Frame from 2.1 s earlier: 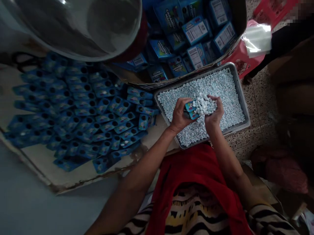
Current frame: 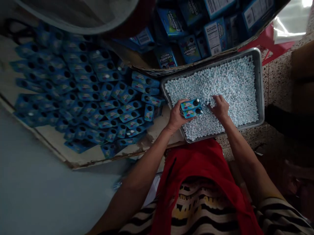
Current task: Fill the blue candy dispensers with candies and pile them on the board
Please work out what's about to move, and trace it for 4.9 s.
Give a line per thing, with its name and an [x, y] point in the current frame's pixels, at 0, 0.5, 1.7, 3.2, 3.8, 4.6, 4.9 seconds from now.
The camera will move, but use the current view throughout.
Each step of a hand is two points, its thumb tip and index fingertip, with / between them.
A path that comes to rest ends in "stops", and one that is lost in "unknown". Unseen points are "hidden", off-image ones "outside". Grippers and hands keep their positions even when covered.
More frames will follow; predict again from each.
blue candy dispenser: [190, 104] [197, 107] [192, 112] [184, 95] [186, 92] stops
blue candy dispenser: [193, 113] [199, 115] [194, 120] [193, 119] [194, 119] [191, 116] [186, 116]
left hand: [197, 118]/[188, 102] [198, 118]/[195, 104] [200, 129]/[190, 107] [186, 100]/[182, 91] [196, 124]/[186, 111] [191, 118]/[190, 113] [189, 118]/[184, 112]
right hand: [208, 104]/[210, 99] [217, 94]/[211, 102] [214, 99]/[212, 101] [217, 99]/[218, 100] [211, 102]/[209, 109] [205, 114]/[196, 113] [203, 117]/[205, 108]

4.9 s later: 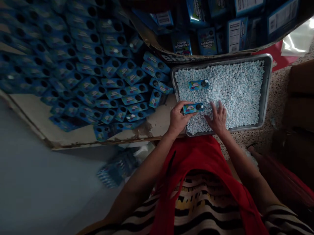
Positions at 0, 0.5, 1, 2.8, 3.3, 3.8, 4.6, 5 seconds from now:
blue candy dispenser: [236, 35] [236, 35] [236, 35] [236, 35] [236, 35] [228, 42] [227, 76] [220, 90]
blue candy dispenser: [249, 5] [249, 5] [249, 5] [249, 5] [249, 5] outside [269, 72] [231, 88]
left hand: [196, 111]/[192, 105] [197, 111]/[196, 104] [199, 114]/[196, 106] [127, 133]/[109, 140] [225, 22]/[229, 8] [229, 45]/[228, 26] [228, 65]/[228, 58] [227, 84]/[224, 70]
right hand: [208, 113]/[211, 105] [210, 113]/[204, 109] [216, 110]/[217, 107] [168, 121]/[161, 115] [270, 1]/outside [258, 2]/outside [266, 81]/[275, 73] [238, 91]/[234, 86]

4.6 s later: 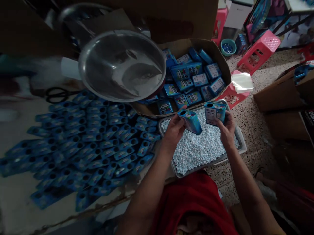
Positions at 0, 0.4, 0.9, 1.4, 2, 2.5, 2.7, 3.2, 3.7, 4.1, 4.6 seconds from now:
blue candy dispenser: [190, 121] [191, 130] [189, 130] [173, 148] [183, 135] [191, 141] [193, 139] [191, 141] [189, 142] [185, 143] [178, 141]
blue candy dispenser: [215, 113] [198, 127] [194, 125] [165, 142] [184, 132] [196, 134] [193, 133] [189, 134] [188, 136] [184, 137] [176, 135]
left hand: [185, 118]/[189, 111] [190, 127]/[190, 116] [181, 130]/[188, 128] [172, 143]/[166, 142] [183, 139]/[182, 130] [195, 142]/[195, 133] [195, 145]/[196, 132] [199, 146]/[192, 133] [192, 147]/[188, 133] [193, 146]/[188, 134] [180, 144]/[174, 133]
right hand: [215, 119]/[219, 113] [202, 128]/[201, 124] [189, 136]/[197, 122] [186, 161]/[181, 152] [212, 134]/[221, 130] [205, 132]/[202, 130] [206, 129]/[201, 130] [213, 128]/[204, 128] [208, 128]/[201, 131] [191, 137]/[186, 139] [188, 130]/[189, 122]

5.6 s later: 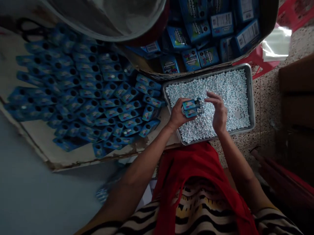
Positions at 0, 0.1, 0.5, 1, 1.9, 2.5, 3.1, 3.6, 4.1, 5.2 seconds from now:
blue candy dispenser: [190, 104] [195, 107] [190, 105] [193, 107] [187, 104] [183, 106] [192, 104] [188, 103] [190, 98] [176, 95]
left hand: [199, 117]/[192, 102] [200, 118]/[193, 102] [196, 117]/[187, 100] [197, 116]/[193, 103] [183, 114]/[185, 101] [191, 115]/[182, 102] [201, 119]/[189, 102] [192, 107]/[187, 100] [192, 102]/[188, 95] [197, 119]/[185, 108]
right hand: [220, 102]/[207, 101] [227, 100]/[222, 98] [207, 98]/[209, 99] [214, 88]/[209, 97] [212, 101]/[215, 102] [221, 95]/[216, 102] [220, 91]/[213, 107] [222, 93]/[221, 98] [215, 70]/[208, 88] [203, 99]/[198, 107]

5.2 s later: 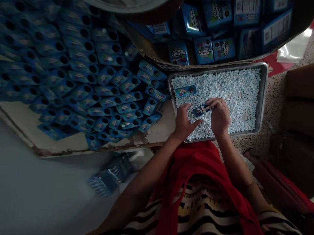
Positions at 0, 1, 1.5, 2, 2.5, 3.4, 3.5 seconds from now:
blue candy dispenser: [201, 110] [189, 112] [195, 115] [197, 108] [198, 105] [187, 115] [184, 116]
left hand: [203, 119]/[192, 106] [192, 116]/[187, 107] [199, 118]/[195, 110] [199, 113]/[196, 105] [203, 109]/[198, 101] [192, 120]/[187, 110] [188, 119]/[183, 110]
right hand: [219, 101]/[211, 108] [205, 103]/[210, 103] [213, 105]/[209, 111] [222, 95]/[221, 95] [207, 107]/[204, 106] [204, 100]/[206, 90] [194, 96]/[195, 80]

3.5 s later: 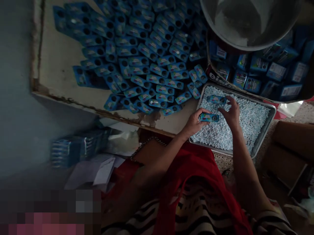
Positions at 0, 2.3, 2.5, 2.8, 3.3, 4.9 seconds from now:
blue candy dispenser: hidden [267, 50] [281, 61] [260, 101] hidden [207, 109]
blue candy dispenser: [290, 92] [298, 90] [292, 97] [274, 123] [257, 134] [209, 100]
left hand: [211, 123]/[210, 114] [273, 60]/[276, 51] [278, 68]/[281, 55] [263, 109]/[260, 92] unknown
right hand: [219, 108]/[224, 97] [278, 91]/[300, 84] unknown

